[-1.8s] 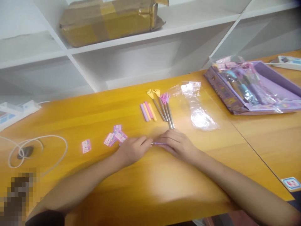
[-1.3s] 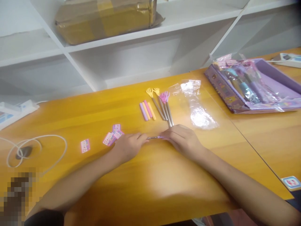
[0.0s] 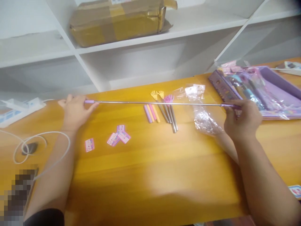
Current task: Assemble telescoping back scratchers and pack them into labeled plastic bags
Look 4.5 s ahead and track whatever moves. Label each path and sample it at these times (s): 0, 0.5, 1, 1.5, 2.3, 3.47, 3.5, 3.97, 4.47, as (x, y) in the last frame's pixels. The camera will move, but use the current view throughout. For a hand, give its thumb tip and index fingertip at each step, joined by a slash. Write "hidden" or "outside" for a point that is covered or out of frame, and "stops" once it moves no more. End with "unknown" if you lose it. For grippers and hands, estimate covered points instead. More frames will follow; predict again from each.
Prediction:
purple telescoping back scratcher: (155, 104) (156, 103) (162, 106) (157, 124) (147, 143) (148, 131) (148, 129) (162, 109) (161, 103)
left hand: (97, 103)/(89, 104) (96, 103)/(87, 107) (96, 107)/(92, 112) (118, 128)/(119, 131) (140, 144)/(137, 147) (137, 130)/(135, 133) (134, 127)/(132, 130) (94, 106)/(94, 107) (87, 102)/(87, 103)

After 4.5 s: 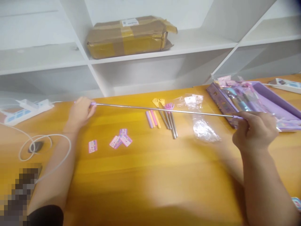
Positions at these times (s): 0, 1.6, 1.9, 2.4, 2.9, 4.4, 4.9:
purple telescoping back scratcher: (162, 110) (141, 114) (149, 126) (153, 145) (152, 145) (158, 113) (166, 115)
left hand: (94, 106)/(94, 107) (49, 98)/(52, 105) (110, 115)/(103, 127) (142, 139)/(138, 145) (149, 145)/(145, 143) (101, 113)/(91, 115) (103, 117)/(97, 116)
right hand: (234, 120)/(234, 118) (230, 118)/(226, 119) (195, 132)/(190, 132) (171, 145)/(168, 144) (169, 146)/(166, 145) (222, 118)/(223, 116) (230, 117)/(229, 118)

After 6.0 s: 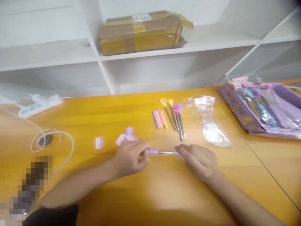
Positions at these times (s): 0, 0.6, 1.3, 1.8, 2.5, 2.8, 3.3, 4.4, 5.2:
purple telescoping back scratcher: (160, 153) (160, 153) (156, 153) (157, 150) (160, 153) (172, 154) (184, 161) (182, 155) (180, 159)
clear plastic bag: (204, 123) (204, 123) (203, 122) (215, 124) (153, 152) (147, 150) (131, 146) (144, 139) (143, 139)
left hand: (146, 150)/(151, 153) (160, 158)/(159, 162) (160, 158)/(159, 160) (159, 157)/(159, 145) (163, 167)/(163, 169) (161, 172)/(164, 173) (150, 146)/(150, 144) (150, 140)/(148, 138) (155, 143)/(156, 143)
right hand: (184, 150)/(175, 150) (182, 140)/(176, 136) (204, 127)/(207, 123) (221, 121)/(221, 123) (169, 152)/(167, 155) (179, 146)/(173, 151) (177, 157)/(173, 166) (175, 151)/(178, 162) (173, 156)/(173, 164)

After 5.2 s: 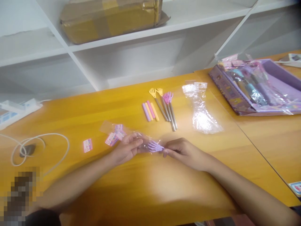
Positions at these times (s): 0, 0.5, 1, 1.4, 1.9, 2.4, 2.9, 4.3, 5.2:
purple telescoping back scratcher: (172, 152) (170, 152) (171, 151) (172, 152) (171, 151) (170, 152) (174, 150) (164, 146) (151, 140)
clear plastic bag: (131, 137) (130, 138) (133, 137) (135, 137) (134, 138) (136, 141) (131, 137) (130, 135) (125, 129)
left hand: (144, 140)/(145, 139) (145, 142)/(147, 143) (143, 140)/(146, 145) (143, 139)/(144, 147) (146, 146)/(146, 145) (147, 147)/(147, 146) (143, 141)/(142, 141) (146, 140)/(144, 138) (141, 135)/(140, 135)
right hand: (164, 151)/(165, 158) (163, 152)/(165, 159) (165, 151)/(171, 156) (165, 152)/(168, 156) (165, 151)/(166, 155) (164, 151)/(170, 157) (167, 148)/(172, 153) (161, 150)/(164, 150) (162, 145)/(163, 146)

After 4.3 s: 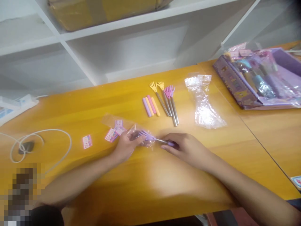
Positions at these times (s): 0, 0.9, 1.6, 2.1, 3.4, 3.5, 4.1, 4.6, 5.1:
purple telescoping back scratcher: (165, 142) (151, 136) (145, 133) (140, 132) (144, 140) (143, 140) (141, 133) stops
clear plastic bag: (129, 131) (125, 125) (125, 127) (122, 126) (134, 127) (134, 127) (141, 133) (139, 132) (134, 126)
left hand: (146, 135)/(145, 133) (141, 131)/(140, 131) (139, 129)/(140, 130) (140, 130)/(141, 133) (149, 142)/(152, 145) (149, 141)/(152, 144) (155, 150)/(158, 156) (152, 148)/(155, 150) (150, 146)/(156, 145)
right hand: (162, 145)/(165, 146) (163, 141)/(164, 142) (166, 142)/(163, 139) (169, 146)/(165, 147) (163, 168)/(160, 162) (162, 167)/(159, 161) (156, 158)/(157, 150) (164, 157)/(158, 154) (160, 154)/(159, 155)

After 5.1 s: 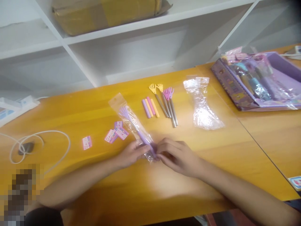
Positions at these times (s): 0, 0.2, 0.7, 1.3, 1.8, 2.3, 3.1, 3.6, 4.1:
purple telescoping back scratcher: (140, 133) (142, 133) (140, 134) (141, 136) (142, 137) (144, 139) (146, 139) (149, 155) (149, 169)
clear plastic bag: (134, 127) (138, 131) (134, 129) (135, 130) (137, 132) (139, 133) (145, 136) (149, 153) (149, 164)
left hand: (150, 147)/(155, 146) (151, 150)/(156, 152) (153, 152)/(156, 152) (157, 157)/(155, 156) (158, 160)/(154, 154) (158, 164)/(158, 167) (155, 161)/(156, 167) (148, 143)/(151, 147) (151, 149)/(154, 141)
right hand: (159, 155)/(158, 156) (159, 153)/(160, 154) (158, 152)/(163, 155) (156, 151)/(163, 151) (156, 157)/(163, 162) (156, 158)/(157, 166) (159, 156)/(156, 168) (158, 169)/(160, 172) (160, 140)/(156, 142)

